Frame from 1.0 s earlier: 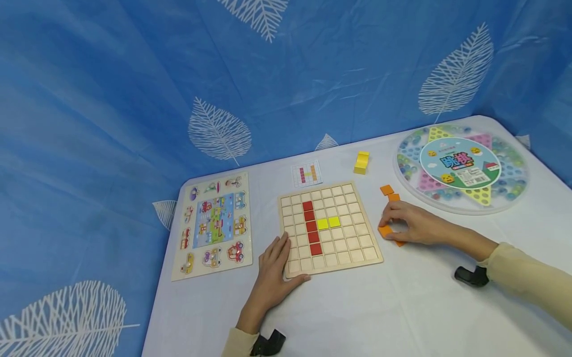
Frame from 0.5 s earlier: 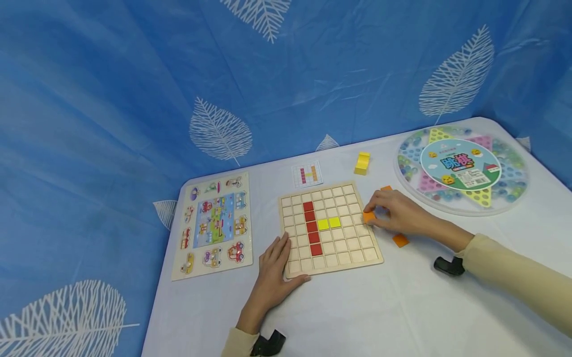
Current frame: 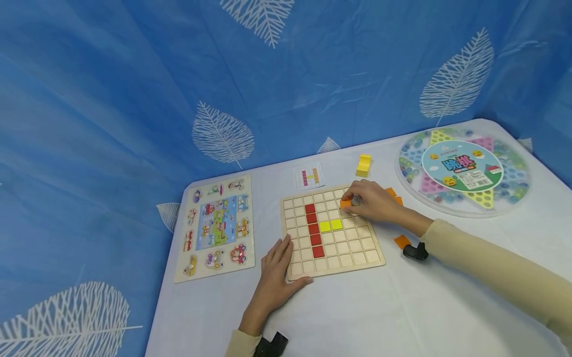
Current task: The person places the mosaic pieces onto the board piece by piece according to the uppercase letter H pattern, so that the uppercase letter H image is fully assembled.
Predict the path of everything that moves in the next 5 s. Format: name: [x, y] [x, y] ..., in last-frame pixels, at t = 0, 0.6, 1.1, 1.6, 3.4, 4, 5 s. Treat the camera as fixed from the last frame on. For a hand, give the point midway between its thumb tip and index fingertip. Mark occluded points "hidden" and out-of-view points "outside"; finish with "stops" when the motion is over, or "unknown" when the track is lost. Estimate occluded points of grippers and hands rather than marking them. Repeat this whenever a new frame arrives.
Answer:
right hand: [345, 208] [341, 204] [341, 203] [342, 203] [342, 204] [368, 213] [403, 243]

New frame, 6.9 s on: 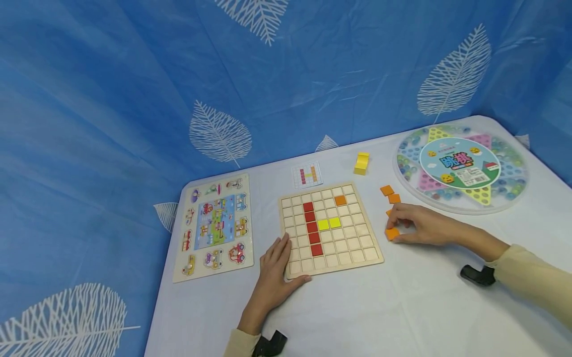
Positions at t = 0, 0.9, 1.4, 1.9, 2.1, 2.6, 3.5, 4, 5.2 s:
orange square mosaic tile: [392, 233] [349, 209] [342, 209] stops
right hand: [394, 237] [350, 211] [343, 211] [343, 212] [343, 212] [343, 213] [346, 213] [375, 208] [393, 219]

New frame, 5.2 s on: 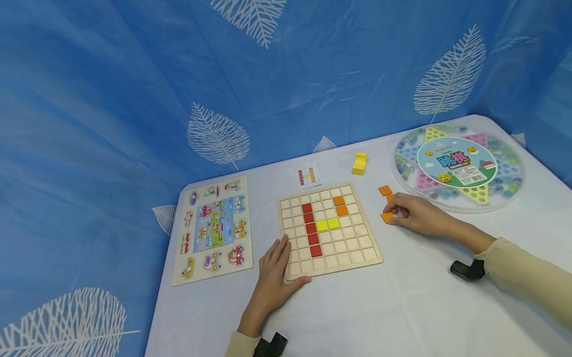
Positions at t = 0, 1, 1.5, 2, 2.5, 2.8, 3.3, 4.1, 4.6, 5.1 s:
orange square mosaic tile: [387, 216] [387, 217] [387, 216] [368, 216] [346, 218] stops
right hand: [391, 219] [392, 220] [390, 220] [370, 220] [348, 221] [345, 222] [346, 224] [346, 224] [348, 223] [372, 203]

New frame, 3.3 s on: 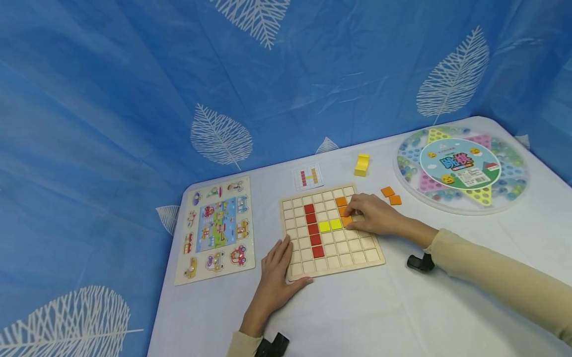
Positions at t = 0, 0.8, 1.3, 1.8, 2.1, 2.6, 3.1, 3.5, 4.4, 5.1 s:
orange square mosaic tile: [387, 191] [387, 191] [387, 191] hidden hidden hidden [373, 201] stops
right hand: [348, 224] [348, 225] [350, 223] [375, 204] [379, 204] [377, 207] [377, 201] [376, 204] stops

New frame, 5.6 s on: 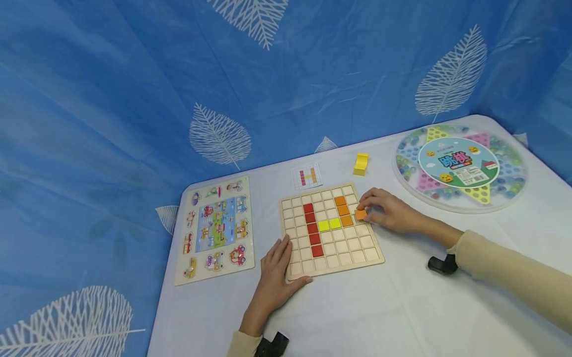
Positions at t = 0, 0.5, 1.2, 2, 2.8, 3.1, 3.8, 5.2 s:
orange square mosaic tile: [361, 214] [352, 228] [350, 231] stops
right hand: [364, 216] [356, 230] [353, 234] [353, 236] [353, 234] [364, 225] [392, 213] [392, 215]

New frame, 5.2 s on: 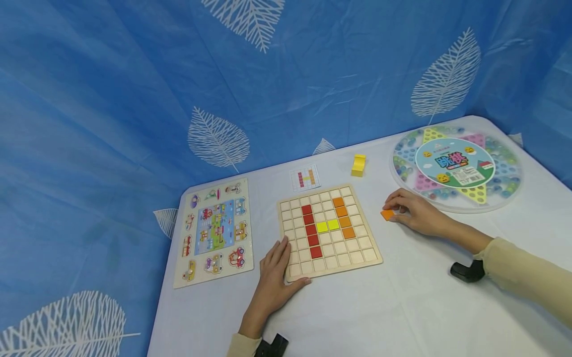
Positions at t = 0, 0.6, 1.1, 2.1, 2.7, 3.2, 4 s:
orange square mosaic tile: [388, 214] [387, 213] [386, 214] [355, 238] [352, 242] stops
right hand: [389, 216] [390, 215] [388, 216] [358, 244] [355, 248] stops

